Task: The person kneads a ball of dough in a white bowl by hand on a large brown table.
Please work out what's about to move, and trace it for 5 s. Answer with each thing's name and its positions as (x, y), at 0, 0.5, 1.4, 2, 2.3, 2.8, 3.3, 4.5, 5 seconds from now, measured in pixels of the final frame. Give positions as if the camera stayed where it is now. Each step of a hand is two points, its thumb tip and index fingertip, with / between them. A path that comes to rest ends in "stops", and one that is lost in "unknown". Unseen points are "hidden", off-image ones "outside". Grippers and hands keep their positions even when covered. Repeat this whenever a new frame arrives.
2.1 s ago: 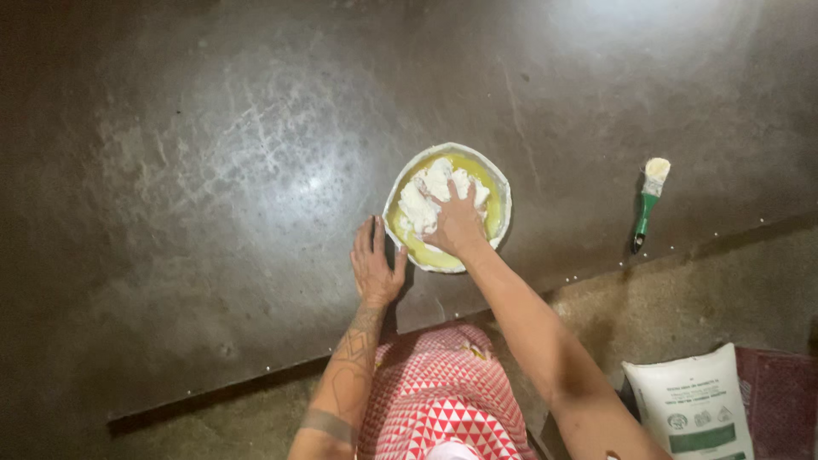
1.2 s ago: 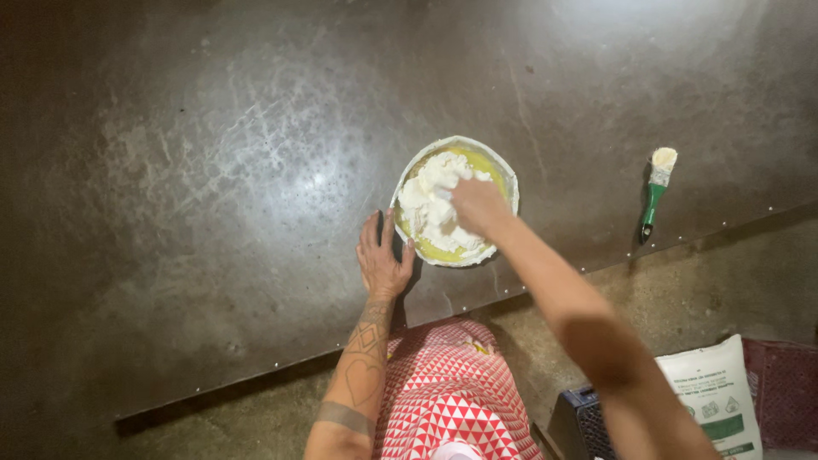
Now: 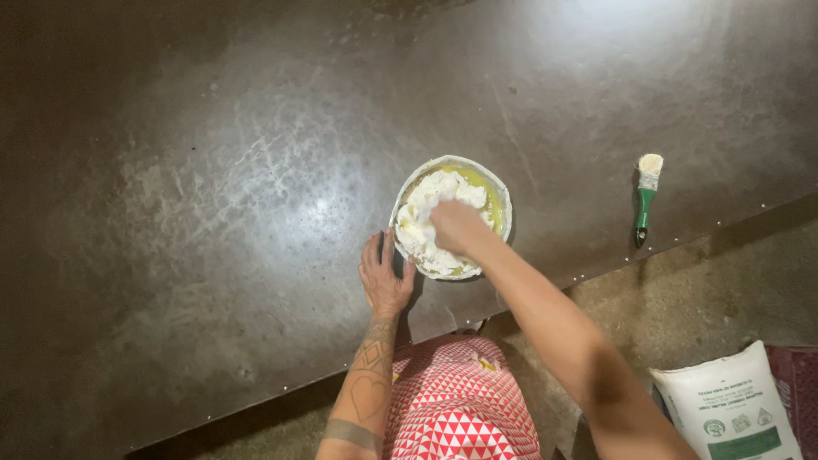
left hand: (412, 258)/(387, 229) (411, 259)/(387, 230) (409, 257)/(387, 228) (411, 258)/(388, 230) (411, 257)/(388, 229) (412, 257)/(391, 228) (411, 257)/(391, 227) (342, 304)/(303, 250) (343, 303)/(328, 281)
right hand: (445, 233)/(444, 227) (430, 225)/(423, 206) (459, 246)/(442, 243) (429, 256)/(434, 211) (458, 243)/(436, 216) (442, 227)/(437, 185) (449, 238)/(424, 213) (470, 241)/(444, 213) (476, 224)/(474, 218)

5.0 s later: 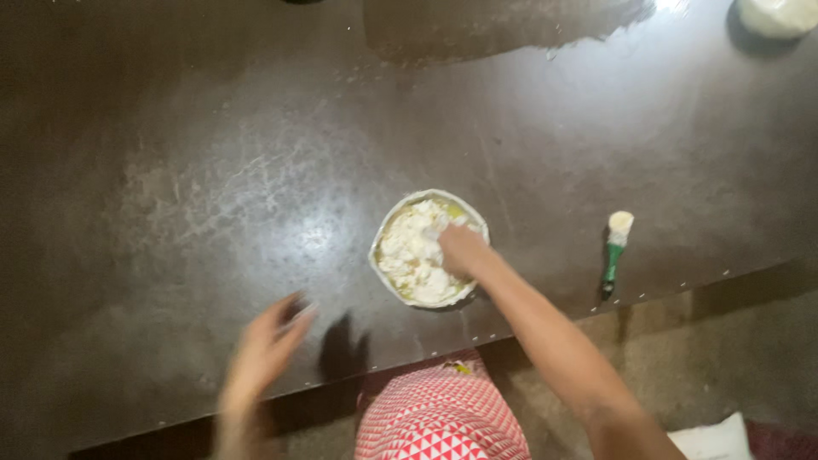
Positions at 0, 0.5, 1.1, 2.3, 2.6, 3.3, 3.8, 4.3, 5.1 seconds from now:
white mixing bowl: (429, 248) (432, 247) (428, 247) (421, 247) (421, 246) (421, 245) (423, 244) (405, 248) (402, 251)
pale lumpy dough: (422, 252) (426, 249) (425, 247) (414, 251) (419, 245) (419, 240) (421, 244) (407, 246) (401, 248)
left hand: (307, 316)/(297, 295) (376, 243)/(375, 240) (379, 270)/(373, 275) (372, 254)/(369, 250) (370, 254)/(368, 252) (369, 256)/(372, 250) (371, 253)/(369, 252) (374, 295)/(376, 300) (352, 275)/(354, 272)
right hand: (449, 258)/(448, 251) (389, 260)/(410, 242) (409, 276)/(427, 247) (406, 227)/(419, 206) (393, 233)/(404, 216) (385, 253)/(396, 243) (417, 285)/(410, 241) (407, 277)/(395, 262) (398, 272)/(381, 242)

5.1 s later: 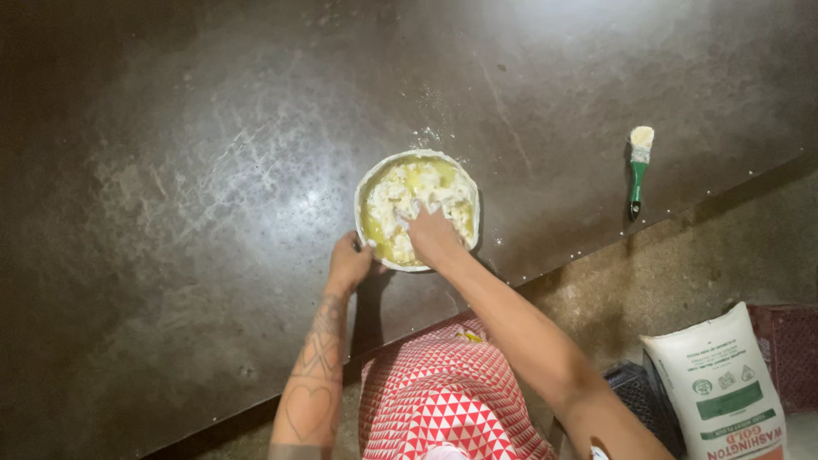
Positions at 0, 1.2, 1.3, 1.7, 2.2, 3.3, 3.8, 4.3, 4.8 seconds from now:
pale lumpy dough: (418, 208) (399, 203) (396, 202) (399, 195) (405, 198) stops
left hand: (372, 245)/(371, 241) (364, 234)/(363, 229) stops
right hand: (419, 234)/(396, 206) (410, 222)/(417, 186) (417, 213)/(422, 190) (389, 224)/(376, 179) (418, 214)/(397, 208) (379, 213)/(383, 207) (379, 198)/(412, 177) (375, 218)/(382, 209) (396, 234)/(383, 226)

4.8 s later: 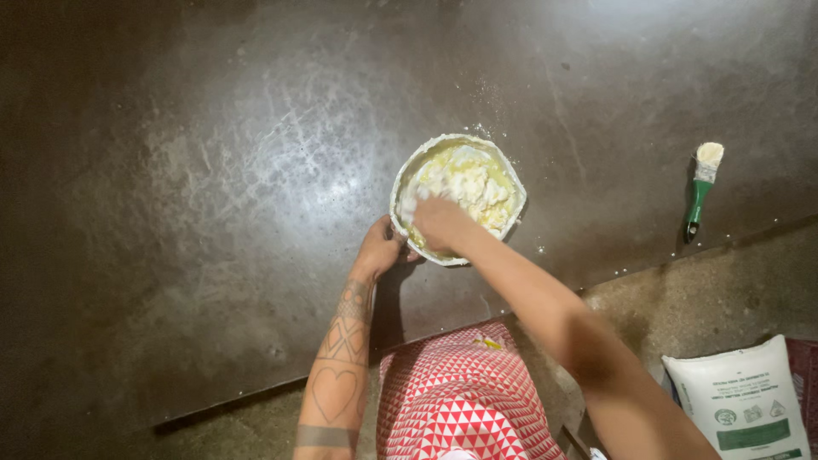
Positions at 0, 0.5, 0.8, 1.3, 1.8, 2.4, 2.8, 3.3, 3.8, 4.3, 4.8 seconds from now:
pale lumpy dough: (459, 197) (456, 202) (458, 200) (452, 202) (451, 202) (448, 193) (446, 196) (440, 199) stops
left hand: (406, 228)/(407, 220) (407, 228)/(407, 226) (414, 240)/(412, 234) (412, 253)/(408, 259) (393, 214)/(388, 215) (422, 244)/(419, 236) (428, 258)/(426, 263) (396, 230)/(389, 231) (397, 228)/(389, 231) (398, 230)/(391, 230) (409, 232)/(401, 234)
right hand: (439, 232)/(427, 222) (480, 222)/(463, 220) (440, 248)/(445, 211) (459, 211)/(436, 180) (442, 224)/(429, 213) (422, 237)/(438, 191) (452, 223)/(431, 197) (448, 205)/(451, 199) (431, 197)/(418, 183) (429, 218)/(459, 184) (438, 198)/(445, 184)

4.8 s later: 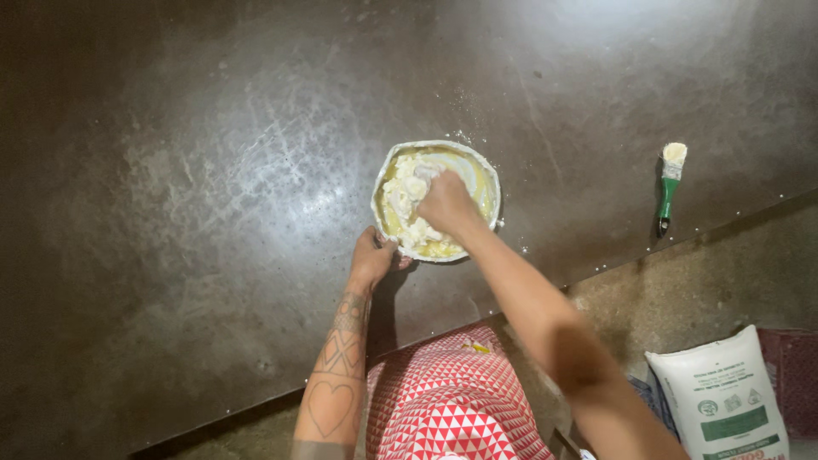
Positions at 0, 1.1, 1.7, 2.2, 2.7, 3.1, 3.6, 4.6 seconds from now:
left hand: (396, 238)/(388, 240) (377, 235)/(371, 241) (387, 256)/(377, 262) (373, 220)/(367, 219) (378, 224)/(372, 227) (404, 254)/(403, 251) (352, 256)/(354, 258) (443, 164)/(438, 118)
right hand: (423, 202)/(429, 188) (407, 241)/(443, 192) (439, 192)/(427, 169) (426, 225)/(414, 188) (414, 241)/(450, 213) (424, 224)/(421, 191) (431, 189)/(420, 172) (438, 237)/(437, 217)

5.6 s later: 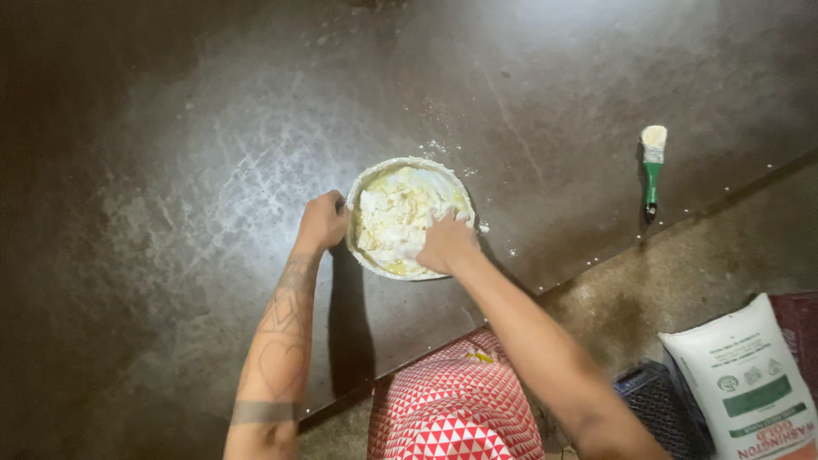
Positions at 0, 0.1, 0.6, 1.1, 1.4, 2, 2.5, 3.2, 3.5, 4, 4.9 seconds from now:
white mixing bowl: (410, 218) (411, 218) (412, 220) (405, 218) (407, 219) (401, 215) (404, 217) (402, 217) (402, 220) (395, 222) (394, 228)
pale lumpy dough: (401, 224) (403, 223) (399, 229) (395, 229) (394, 228) (390, 227) (395, 224) (394, 222) (388, 229) (377, 236) (383, 239)
left hand: (345, 205)/(343, 196) (346, 207)/(343, 203) (373, 263)/(376, 255) (381, 272)/(387, 270) (345, 237)/(338, 234) (352, 252)/(349, 246) (355, 253)/(352, 248) (359, 255)/(362, 250) (389, 287)/(392, 280) (327, 244)/(325, 244) (345, 259)/(344, 255)
right hand: (407, 248)/(437, 214) (405, 262)/(438, 222) (412, 225)/(405, 198) (404, 219)/(386, 198) (396, 267)/(387, 233) (409, 216)/(385, 192) (404, 230)/(383, 210) (392, 251)/(411, 215) (395, 237)/(400, 230) (379, 208)/(368, 189) (387, 251)/(413, 203)

